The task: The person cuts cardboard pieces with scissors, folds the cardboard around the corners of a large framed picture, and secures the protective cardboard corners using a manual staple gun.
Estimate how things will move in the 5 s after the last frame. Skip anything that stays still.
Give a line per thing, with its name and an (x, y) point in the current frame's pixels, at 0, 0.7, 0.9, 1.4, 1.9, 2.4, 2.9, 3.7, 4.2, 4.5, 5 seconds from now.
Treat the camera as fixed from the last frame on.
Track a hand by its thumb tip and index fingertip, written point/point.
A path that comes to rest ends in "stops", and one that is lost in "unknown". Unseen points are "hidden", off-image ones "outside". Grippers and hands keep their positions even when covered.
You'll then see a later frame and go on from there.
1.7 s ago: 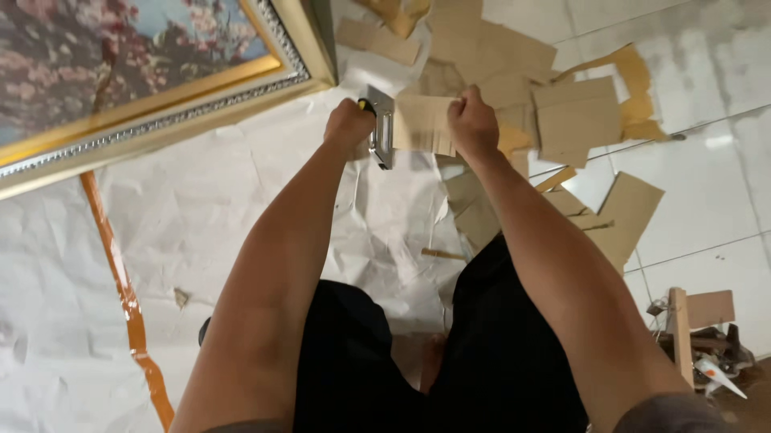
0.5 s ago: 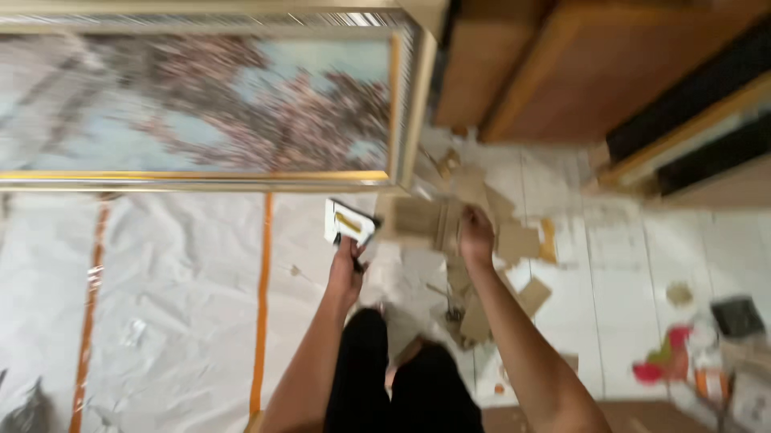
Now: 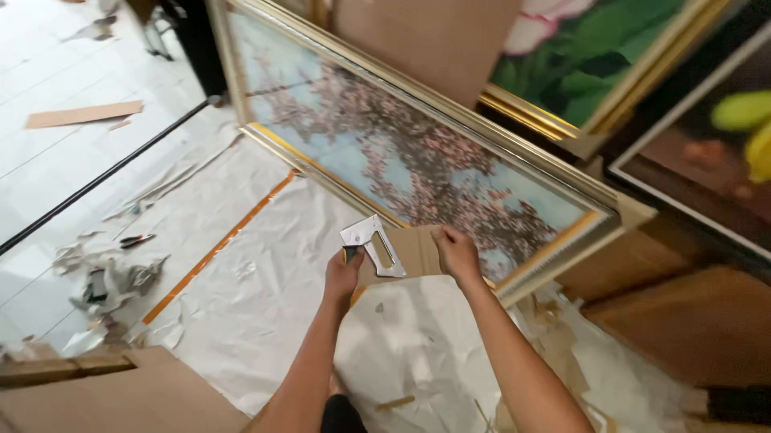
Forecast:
silver manual staple gun: (371, 247) (221, 106) (214, 75) outside outside outside outside outside outside stops
creased brown cardboard piece: (407, 253) (193, 111) (190, 68) outside outside outside outside outside outside outside outside
gold-framed cherry blossom painting: (392, 156) (392, 156) (392, 156) (392, 156) (392, 156) (392, 156) (392, 156) (224, 12) (215, 13) (213, 14) (212, 18)
left hand: (368, 250)/(365, 262) (209, 132)/(202, 130) (209, 102)/(191, 76) (102, 21)/(87, 3) outside outside outside outside outside outside outside/(168, 2)
right hand: (431, 233)/(434, 228) (193, 110)/(232, 121) (191, 65)/(211, 79) outside outside outside outside outside/(217, 1) outside outside outside/(187, 1)

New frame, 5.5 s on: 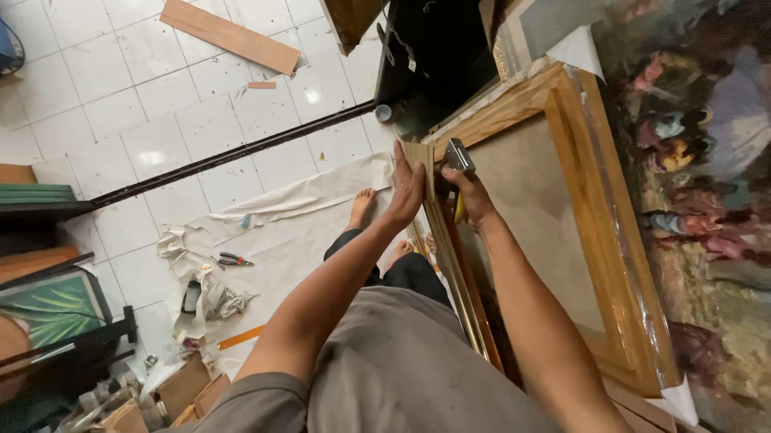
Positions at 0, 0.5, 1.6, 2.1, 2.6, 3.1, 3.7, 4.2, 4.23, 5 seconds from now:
silver manual staple gun: (457, 161) (448, 163) (440, 208) (432, 210) (424, 192) (417, 190) (415, 186) (419, 144) (418, 146) (434, 157)
creased brown cardboard piece: (418, 165) (415, 164) (396, 159) (392, 161) (379, 164) (380, 175) (383, 176) (403, 170) (403, 169) (409, 166)
gold-framed cherry blossom painting: (458, 289) (455, 288) (436, 292) (436, 298) (427, 295) (429, 297) (434, 296) (454, 289) (455, 288) (464, 303)
left hand: (423, 160)/(395, 135) (432, 167)/(393, 137) (423, 168)/(389, 136) (419, 169)/(389, 136) (407, 168)/(371, 140) (382, 151)/(357, 145) (383, 165)/(365, 149) (383, 147)/(395, 148) (383, 144)/(395, 144) (390, 104)/(387, 129)
right hand: (436, 172)/(439, 170) (423, 167)/(431, 171) (445, 178)/(425, 197) (438, 174)/(421, 212) (426, 177)/(414, 182) (413, 177)/(405, 189) (409, 151)/(401, 186) (383, 173)/(413, 152) (385, 173)/(415, 155) (408, 172)/(430, 167)

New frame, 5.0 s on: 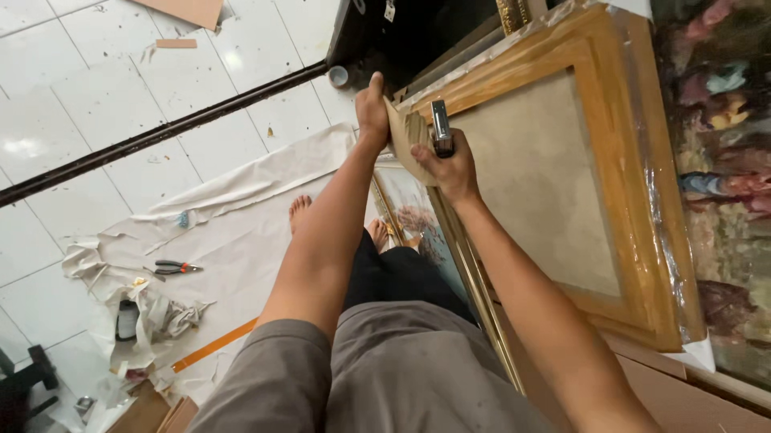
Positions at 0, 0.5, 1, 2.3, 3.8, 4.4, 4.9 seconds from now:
silver manual staple gun: (441, 129) (422, 100) (445, 98) (427, 93) (413, 122) (434, 127) (398, 180)
creased brown cardboard piece: (410, 142) (410, 148) (416, 141) (405, 141) (399, 156) (376, 164) (348, 172)
gold-framed cherry blossom painting: (458, 283) (457, 278) (455, 275) (458, 275) (469, 285) (453, 289) (431, 293)
left hand: (380, 63)/(377, 96) (372, 68)/(370, 104) (424, 53)/(403, 85) (391, 141)/(390, 106) (351, 129)/(391, 118) (343, 108)/(382, 128) (321, 104)/(360, 124)
right hand: (412, 150)/(434, 142) (401, 115)/(416, 124) (433, 104)/(436, 118) (388, 121)/(432, 102) (391, 152)/(411, 139) (434, 142)/(425, 130) (403, 143)/(379, 172)

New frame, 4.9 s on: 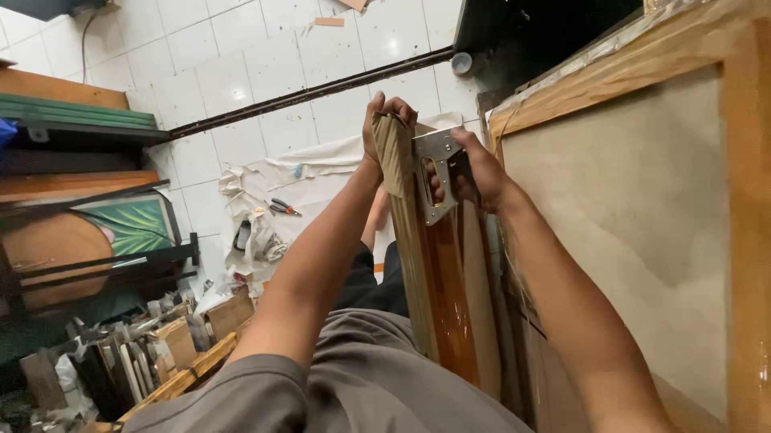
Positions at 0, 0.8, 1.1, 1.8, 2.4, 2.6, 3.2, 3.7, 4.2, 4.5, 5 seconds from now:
silver manual staple gun: (441, 171) (430, 171) (433, 167) (448, 163) (428, 163) (466, 153) (427, 158) (427, 154) (425, 138) (427, 139) (441, 137)
gold-framed cherry blossom painting: (442, 301) (436, 302) (433, 301) stops
left hand: (379, 77)/(417, 105) (374, 86)/(407, 114) (374, 88)/(408, 117) (373, 85)/(405, 112) (373, 86)/(403, 113) (371, 89)/(399, 117) (373, 85)/(404, 115) (371, 85)/(391, 96) (370, 80)/(392, 92) (373, 81)/(393, 95) (373, 82)/(398, 99)
right hand: (453, 131)/(425, 158) (448, 128)/(427, 155) (430, 144)/(428, 168) (466, 131)/(442, 153) (432, 128)/(422, 159) (468, 167)/(458, 155) (440, 117)/(421, 157) (431, 115)/(420, 147) (424, 117)/(421, 142) (422, 115)/(423, 139) (451, 115)/(442, 141)

